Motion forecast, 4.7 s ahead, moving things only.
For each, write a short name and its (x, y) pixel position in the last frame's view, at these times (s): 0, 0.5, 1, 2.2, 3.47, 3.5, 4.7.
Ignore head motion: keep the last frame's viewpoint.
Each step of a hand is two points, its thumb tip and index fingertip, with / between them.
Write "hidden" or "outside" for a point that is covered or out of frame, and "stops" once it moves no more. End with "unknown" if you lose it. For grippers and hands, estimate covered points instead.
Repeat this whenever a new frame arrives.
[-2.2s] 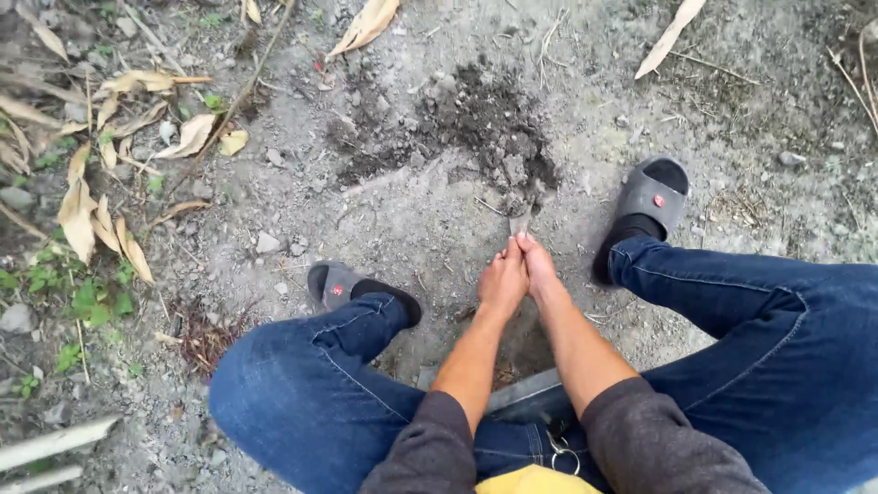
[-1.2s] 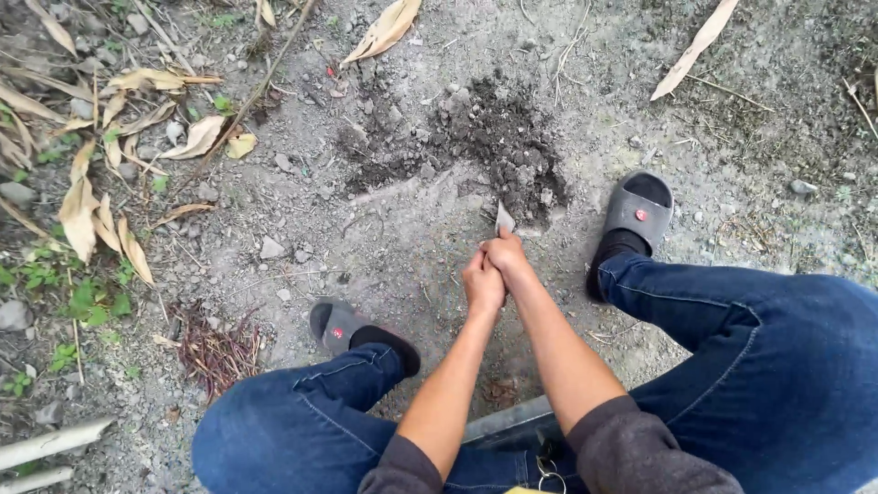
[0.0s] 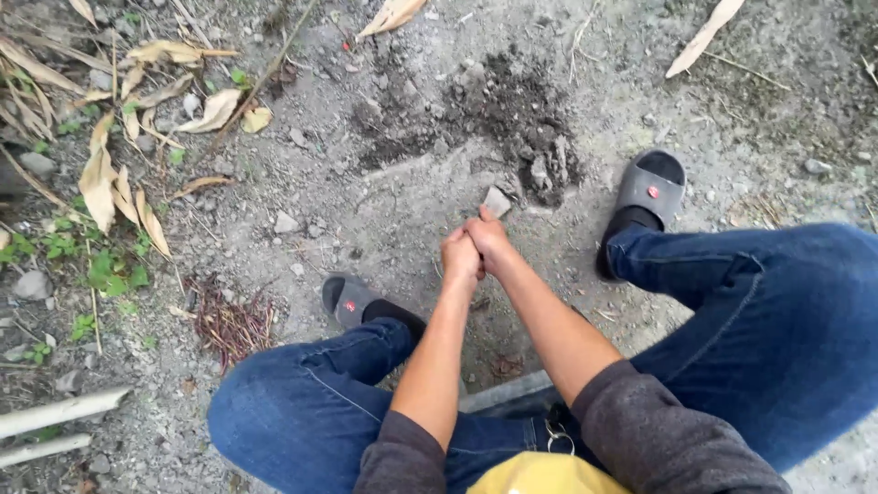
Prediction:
flat metal digging blade: (494, 206) (496, 201) (492, 196) (478, 165) (479, 161) (475, 161) (484, 171)
left hand: (478, 228)/(485, 221) (488, 235)/(493, 227) (484, 232)/(491, 222) (470, 200)/(476, 187) (468, 219)/(474, 201) (466, 219)/(472, 201) (464, 195)/(467, 176)
right hand: (461, 224)/(474, 206) (477, 227)/(488, 202) (472, 208)/(486, 200) (452, 180)/(475, 170) (457, 186)/(473, 168) (454, 190)/(471, 172) (465, 195)/(473, 180)

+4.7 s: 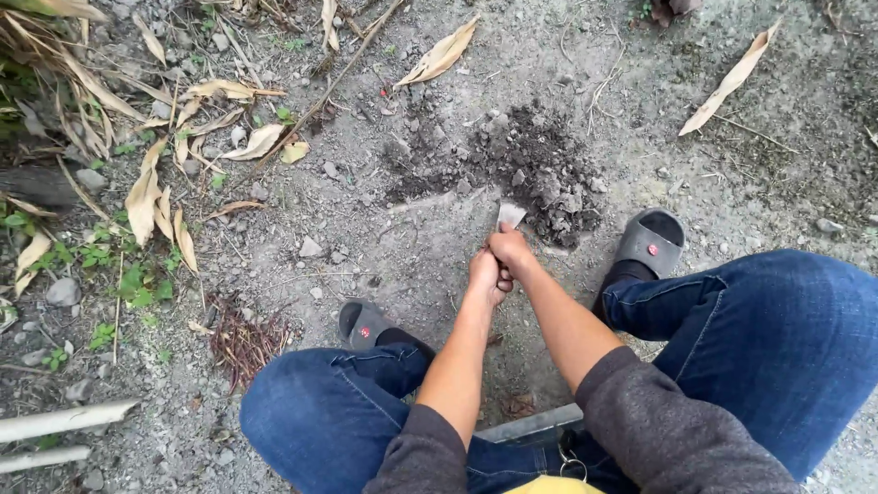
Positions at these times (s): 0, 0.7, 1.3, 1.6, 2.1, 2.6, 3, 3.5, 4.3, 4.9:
flat metal digging blade: (509, 218) (519, 197) (497, 191) (493, 193) (524, 194) (497, 204) (495, 204) (523, 200) (517, 210) (484, 169)
left hand: (491, 239)/(494, 222) (508, 231)/(512, 214) (487, 231)/(492, 217) (497, 231)/(501, 216) (501, 230)/(506, 216) (481, 240)/(488, 227) (483, 252)/(491, 238) (509, 250)/(507, 229) (517, 244)/(527, 238) (492, 230)/(501, 223)
right hand: (488, 239)/(495, 225) (489, 215)/(503, 200) (475, 215)/(484, 215) (484, 215)/(491, 213) (494, 218)/(519, 213) (472, 226)/(483, 218) (476, 233)/(485, 223) (486, 257)/(497, 241) (502, 241)/(516, 217) (465, 196)/(475, 184)

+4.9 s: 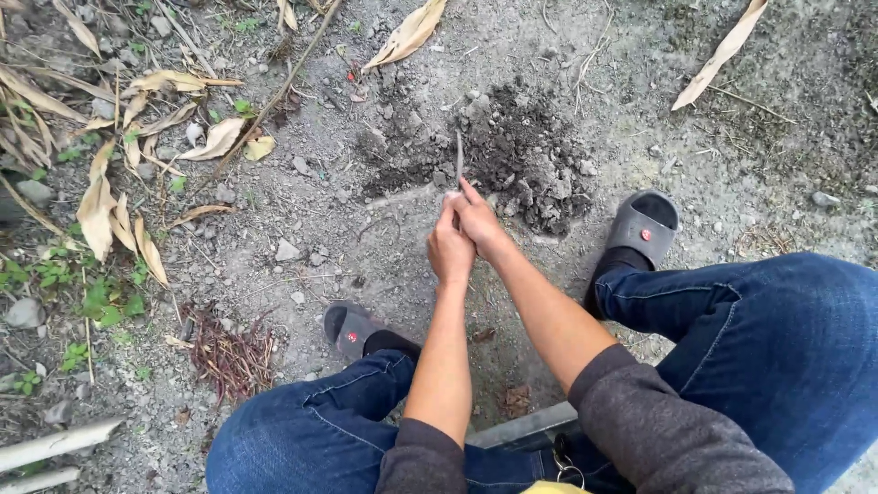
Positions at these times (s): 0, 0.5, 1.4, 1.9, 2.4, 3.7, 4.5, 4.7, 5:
flat metal digging blade: (460, 165) (503, 216) (480, 237) (489, 232) (473, 197) (493, 254) (478, 240) (484, 245) (481, 238)
left hand: (472, 229)/(482, 220) (496, 258)/(505, 239) (481, 271)/(479, 271) (476, 273)/(474, 259) (461, 255)/(462, 225) (489, 292)/(481, 277) (470, 270)/(480, 267) (489, 278)/(499, 278) (493, 274)/(502, 278)
right hand: (440, 199)/(451, 182) (496, 230)/(500, 219) (481, 244)/(482, 247) (479, 237)/(484, 247) (464, 202)/(451, 225) (475, 256)/(485, 266) (447, 251)/(446, 258) (454, 262)/(456, 267) (465, 255)/(463, 268)

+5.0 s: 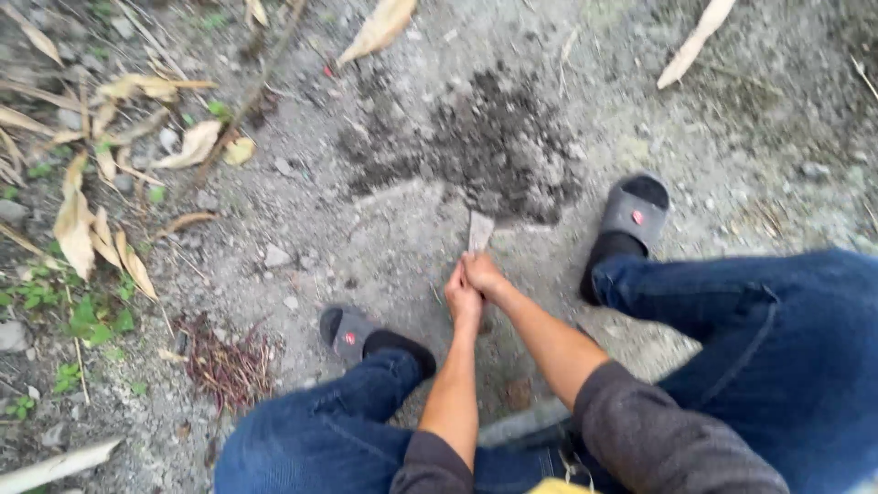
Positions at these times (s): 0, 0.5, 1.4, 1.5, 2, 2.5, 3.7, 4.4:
flat metal digging blade: (479, 235) (486, 224) (516, 248) (517, 243) (511, 241) (496, 234) (495, 219) (476, 275)
left hand: (494, 272)/(503, 274) (483, 256)/(494, 263) (502, 271)/(516, 273) (506, 273)/(517, 269) (503, 259)/(500, 253) (488, 265)/(490, 255) (490, 264)/(484, 246) (466, 315)/(465, 300)
right hand: (463, 253)/(462, 266) (464, 260)/(472, 266) (493, 254)/(497, 268) (498, 252)/(502, 266) (497, 244)/(501, 258) (486, 253)/(491, 266) (483, 243)/(489, 255) (461, 294)/(469, 305)

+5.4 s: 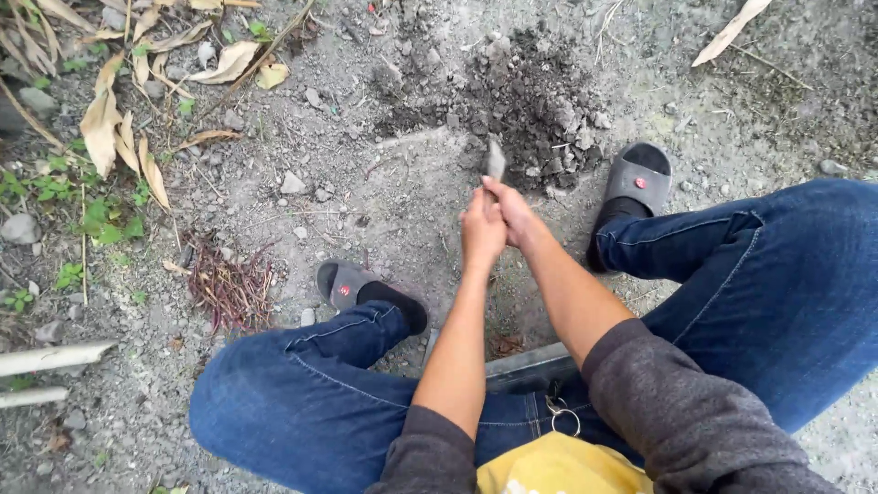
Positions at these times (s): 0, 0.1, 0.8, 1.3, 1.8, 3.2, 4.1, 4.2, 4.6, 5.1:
flat metal digging blade: (495, 165) (468, 176) (470, 193) (492, 168) (487, 195) (445, 150) (482, 133) (471, 145) (471, 167) (475, 151)
left hand: (494, 213)/(489, 194) (468, 218)/(463, 199) (459, 224)/(458, 214) (488, 206)/(482, 190) (478, 233)/(475, 220) (427, 171)/(429, 165) (471, 163)/(472, 154) (465, 176)/(465, 168) (462, 191)/(463, 184) (465, 181)/(467, 169)
right hand: (484, 211)/(489, 225) (468, 218)/(474, 231) (462, 222)/(468, 235) (477, 212)/(483, 225) (474, 228)/(480, 240) (431, 187)/(440, 200) (467, 180)/(476, 193) (462, 188)/(471, 200) (460, 195)/(469, 207) (461, 174)/(462, 186)

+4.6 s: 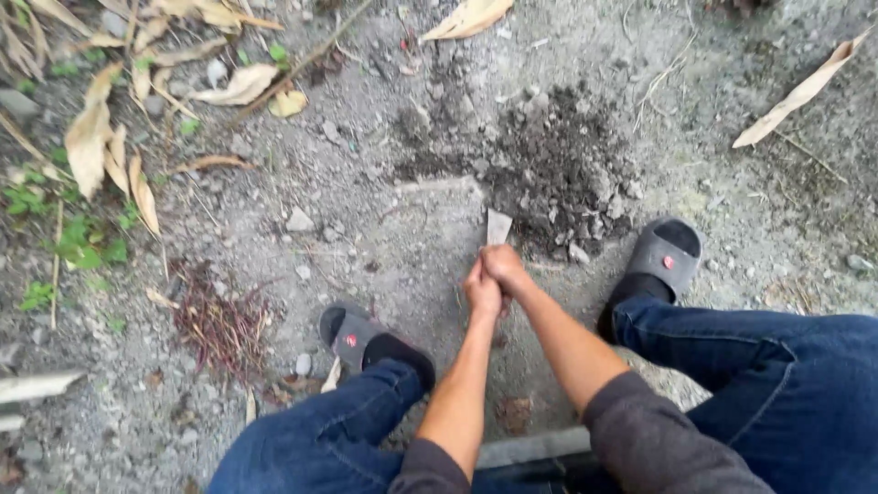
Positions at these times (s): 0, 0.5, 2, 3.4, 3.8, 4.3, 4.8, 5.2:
flat metal digging blade: (497, 231) (504, 217) (503, 228) (502, 256) (506, 255) (519, 268) (548, 299) (547, 305)
left hand: (488, 263)/(488, 251) (494, 253)/(495, 238) (481, 280)/(483, 265) (501, 290)/(502, 276) (504, 291)/(504, 276) (512, 305)/(513, 290) (536, 338)/(532, 327) (534, 345)/(533, 329)
right hand: (481, 256)/(487, 266) (486, 237)/(483, 246) (489, 246)/(479, 256) (484, 274)/(485, 284) (486, 272)/(486, 283) (507, 273)/(498, 277) (525, 304)/(518, 309) (519, 323)/(516, 326)

